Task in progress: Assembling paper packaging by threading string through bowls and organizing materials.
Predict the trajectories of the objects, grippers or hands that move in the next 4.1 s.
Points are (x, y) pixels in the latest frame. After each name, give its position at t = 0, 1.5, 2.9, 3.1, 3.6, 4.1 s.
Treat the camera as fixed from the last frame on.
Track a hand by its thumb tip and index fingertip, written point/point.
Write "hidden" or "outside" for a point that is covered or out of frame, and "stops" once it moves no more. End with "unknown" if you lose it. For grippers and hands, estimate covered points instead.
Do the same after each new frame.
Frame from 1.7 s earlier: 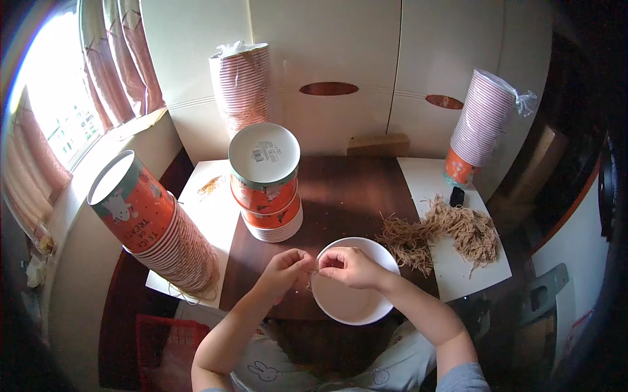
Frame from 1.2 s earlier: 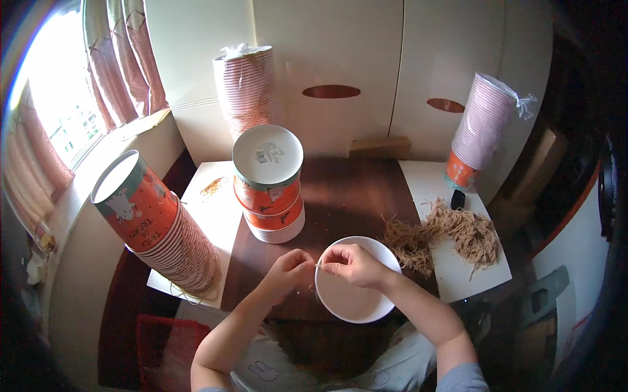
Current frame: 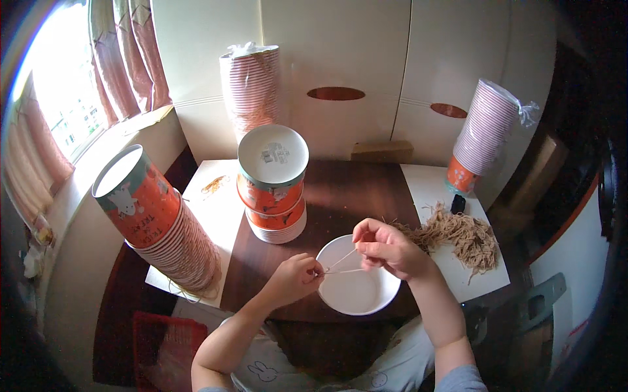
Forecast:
orange Halloween paper bucket: (358, 276) (357, 279) (352, 272) (328, 287) (321, 296) (321, 296)
piece of twine: (345, 260) (367, 246) (400, 245) (376, 254) (350, 265) (359, 280)
left hand: (321, 279)/(319, 273) (316, 265)/(316, 266) (306, 290)/(316, 285) (305, 265)/(313, 255) (347, 298)/(346, 290) (310, 302)/(309, 293)
right hand: (361, 247)/(357, 241) (417, 218)/(418, 203) (419, 228)/(411, 219) (393, 235)/(387, 229) (373, 238)/(369, 238) (316, 294)/(309, 269)

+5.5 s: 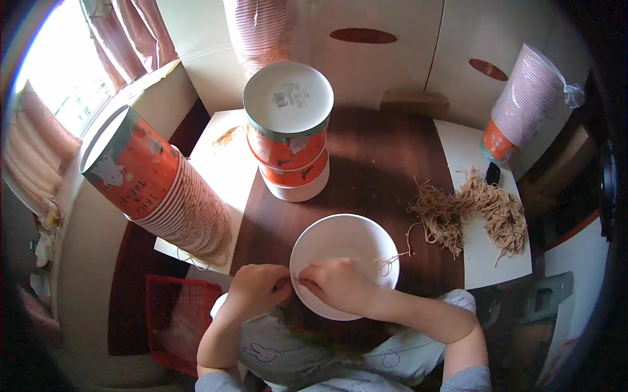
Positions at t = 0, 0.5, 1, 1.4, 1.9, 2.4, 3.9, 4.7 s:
piece of twine: (381, 263) (378, 261) (376, 259) (372, 258) (330, 270) (320, 261) (308, 272) (306, 269)
left hand: (289, 289)/(289, 279) (283, 269)/(289, 252) (286, 278)/(290, 264) (283, 275)/(281, 266) (278, 257)/(276, 263) (316, 263)/(316, 260) (299, 262)/(292, 256) (294, 268)/(298, 259)
right hand: (306, 284)/(305, 279) (307, 274)/(306, 270) (304, 274)/(302, 270) (306, 274)/(303, 266) (352, 261)/(357, 253) (333, 243)/(337, 236) (308, 267)/(308, 255) (308, 266)/(311, 252)

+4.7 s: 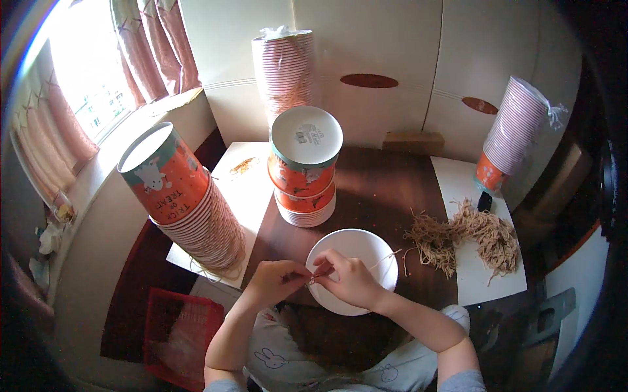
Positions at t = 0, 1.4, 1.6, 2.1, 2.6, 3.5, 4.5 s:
left hand: (304, 278)/(308, 271) (307, 273)/(310, 273) (313, 280)/(314, 275) (299, 266)/(299, 266) (313, 281)/(310, 274) (313, 274)/(312, 268) (315, 273)/(313, 266)
right hand: (316, 276)/(319, 263) (317, 278)/(322, 273) (319, 276)/(321, 270) (320, 280)/(321, 276) (320, 276)/(322, 271) (321, 274)/(323, 268) (327, 266)/(330, 260)

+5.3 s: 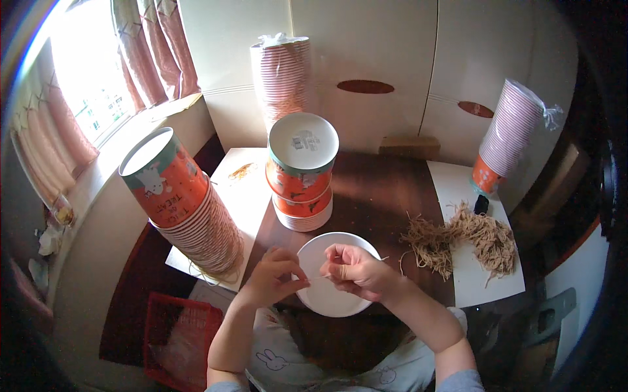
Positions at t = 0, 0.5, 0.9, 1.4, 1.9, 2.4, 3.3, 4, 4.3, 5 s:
orange Halloween paper bucket: (337, 274) (336, 280) (339, 274) (347, 273) (136, 94) (159, 143) (159, 178) stops
orange Halloween paper bucket: (302, 157) (302, 157) (302, 157) (302, 157) (302, 157) (302, 157) (302, 157) (337, 118) (381, 210) (396, 259)
piece of twine: (320, 277) (328, 271) (334, 268) (344, 269) hidden hidden hidden hidden hidden hidden
left hand: (306, 286)/(302, 279) (292, 297)/(292, 291) (297, 298)/(298, 292) (313, 265)/(310, 260) (107, 168)/(103, 173) (134, 192)/(130, 185) (219, 161)/(206, 130) (284, 128)/(279, 122) (318, 201)/(325, 203) (351, 280)/(360, 252)
right hand: (328, 264)/(329, 259) (356, 242)/(353, 238) (367, 233)/(366, 230) (359, 256)/(360, 253) (209, 252)/(196, 241) (201, 252)/(188, 245) (349, 311)/(344, 302) (397, 267)/(397, 253) (432, 247)/(422, 221) (441, 238)/(440, 245)

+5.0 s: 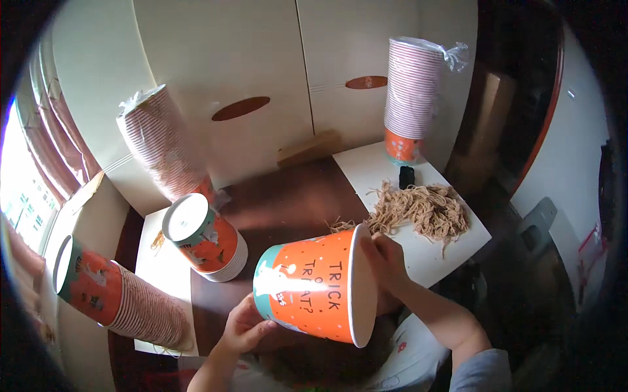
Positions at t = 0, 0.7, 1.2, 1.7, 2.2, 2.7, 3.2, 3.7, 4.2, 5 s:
orange Halloween paper bucket: (316, 286) (313, 264) (307, 271) (320, 293) (336, 308) (318, 352) (312, 357) (295, 308) (289, 310) (285, 303)
piece of twine: (335, 274) (335, 274) (335, 274) (335, 274) (335, 274) (335, 274) (335, 274) (337, 278) (340, 282) (310, 264)
left hand: (273, 326)/(271, 295) (271, 298)/(273, 285) (286, 310)/(273, 283) (293, 338)/(272, 288) (312, 359)/(292, 304) (299, 332)/(308, 321) (309, 346)/(315, 335) (259, 285)/(259, 279) (251, 296)/(248, 279) (257, 286)/(240, 271)
right hand: (361, 242)/(365, 248) (372, 278)/(363, 251) (360, 272)/(353, 238) (362, 262)/(360, 259) (365, 263)/(365, 254) (333, 323)/(334, 321) (330, 334)/(330, 333) (325, 270)/(322, 263) (344, 281)/(338, 280) (310, 260)/(307, 254)

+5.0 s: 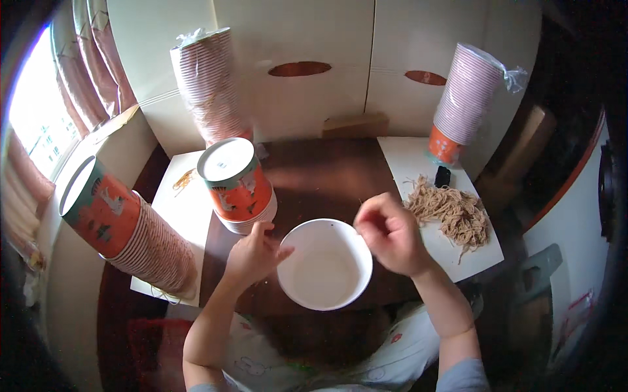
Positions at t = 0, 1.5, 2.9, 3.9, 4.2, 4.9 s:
orange Halloween paper bucket: (324, 265) (348, 272) (347, 273) (351, 258) (349, 250) (343, 250)
piece of twine: (357, 230) (388, 278) (383, 283) (384, 272) (381, 264) (311, 277)
left hand: (285, 245)/(270, 226) (311, 288)/(304, 260) (311, 282)/(308, 259) (300, 274)/(303, 270) (310, 286)/(308, 276) (262, 268)/(264, 270)
right hand: (361, 225)/(360, 219) (317, 295)/(317, 290) (317, 296)/(315, 289) (318, 284)/(315, 280) (317, 274)/(315, 270) (333, 272)/(334, 260)

